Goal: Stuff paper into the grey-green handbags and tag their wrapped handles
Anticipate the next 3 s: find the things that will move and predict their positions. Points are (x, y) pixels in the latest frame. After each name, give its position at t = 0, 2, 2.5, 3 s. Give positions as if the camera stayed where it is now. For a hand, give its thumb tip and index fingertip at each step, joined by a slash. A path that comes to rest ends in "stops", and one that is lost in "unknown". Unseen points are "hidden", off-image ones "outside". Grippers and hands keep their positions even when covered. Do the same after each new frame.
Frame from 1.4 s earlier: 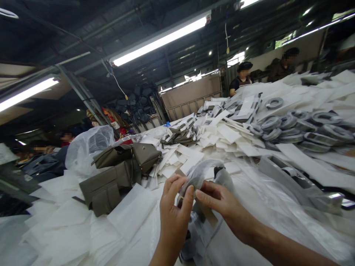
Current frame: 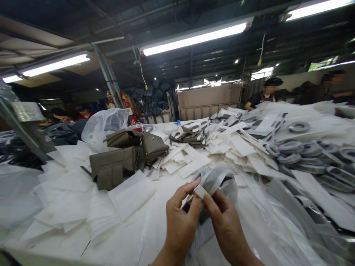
right hand: (204, 194)/(199, 183) (329, 214)/(330, 219) outside (339, 245)/(334, 249)

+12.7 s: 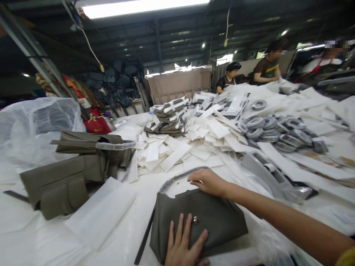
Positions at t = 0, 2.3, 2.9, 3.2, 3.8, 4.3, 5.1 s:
grey-green handbag with gold clasp: (197, 220) (193, 223) (195, 218) (196, 217) (197, 216) (200, 218) (202, 227)
translucent white paper sheet: hidden (189, 223) (187, 217) (190, 214) (192, 214) (197, 213) (196, 205)
left hand: (206, 253)/(206, 229) (203, 241)/(203, 224) (203, 254)/(205, 235) (203, 254)/(205, 233) (200, 260)/(203, 240) (198, 228)/(193, 204) (188, 221)/(192, 222)
right hand: (192, 185)/(188, 186) (211, 254)/(191, 212) (202, 231)/(185, 209) (208, 237)/(189, 211) (209, 237)/(190, 210) (211, 239)/(193, 208) (205, 203)/(191, 200)

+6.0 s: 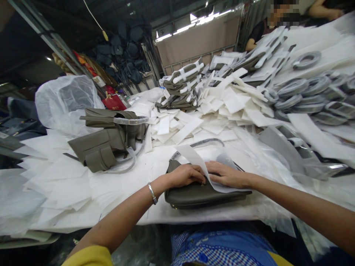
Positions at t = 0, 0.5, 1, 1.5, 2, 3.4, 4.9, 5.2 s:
grey-green handbag with gold clasp: (204, 187) (205, 186) (204, 185) (204, 183) (203, 186) (202, 185) (199, 171) (198, 171)
translucent white paper sheet: (206, 168) (203, 171) (202, 178) (201, 177) (201, 180) (201, 180) (199, 170) (197, 170)
left hand: (200, 180)/(206, 186) (200, 183)/(208, 180) (202, 191)/(197, 171) (189, 203)/(198, 183) (198, 216)/(200, 192) (196, 192)/(199, 177) (193, 167)/(192, 160) (192, 169)/(187, 162)
right hand: (206, 178)/(196, 170) (209, 190)/(196, 171) (212, 196)/(197, 173) (219, 204)/(200, 176) (218, 206)/(199, 182) (215, 196)/(202, 186) (212, 169)/(205, 161) (210, 165)/(207, 161)

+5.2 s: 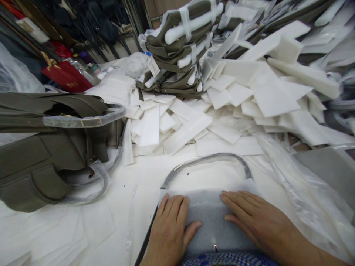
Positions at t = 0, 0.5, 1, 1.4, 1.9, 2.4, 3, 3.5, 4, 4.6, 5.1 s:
grey-green handbag with gold clasp: (210, 225) (209, 228) (210, 229) (212, 230) (212, 229) (212, 229) (212, 231) (210, 232) (210, 230) (210, 230) (215, 240)
translucent white paper sheet: (208, 222) (211, 232) (213, 234) (214, 235) (213, 234) (213, 233) (216, 238) (210, 235) (210, 233) (211, 232) (222, 243)
left hand: (200, 222)/(189, 200) (200, 229)/(190, 225) (196, 221)/(189, 229) (195, 227)/(190, 219) (195, 230)/(192, 223) (195, 229)/(191, 222) (198, 242)/(193, 235) (195, 221)/(189, 209) (195, 220)/(187, 217) (200, 217)/(187, 207) outside/(215, 233)
right hand: (230, 215)/(220, 199) (232, 222)/(233, 222) (225, 209)/(235, 218) (234, 213)/(217, 197) (233, 219)/(218, 184) (232, 223)/(217, 190) (236, 238)/(223, 210) (224, 224)/(217, 202) (224, 220)/(227, 209) (216, 205)/(224, 204) (215, 206)/(225, 202)

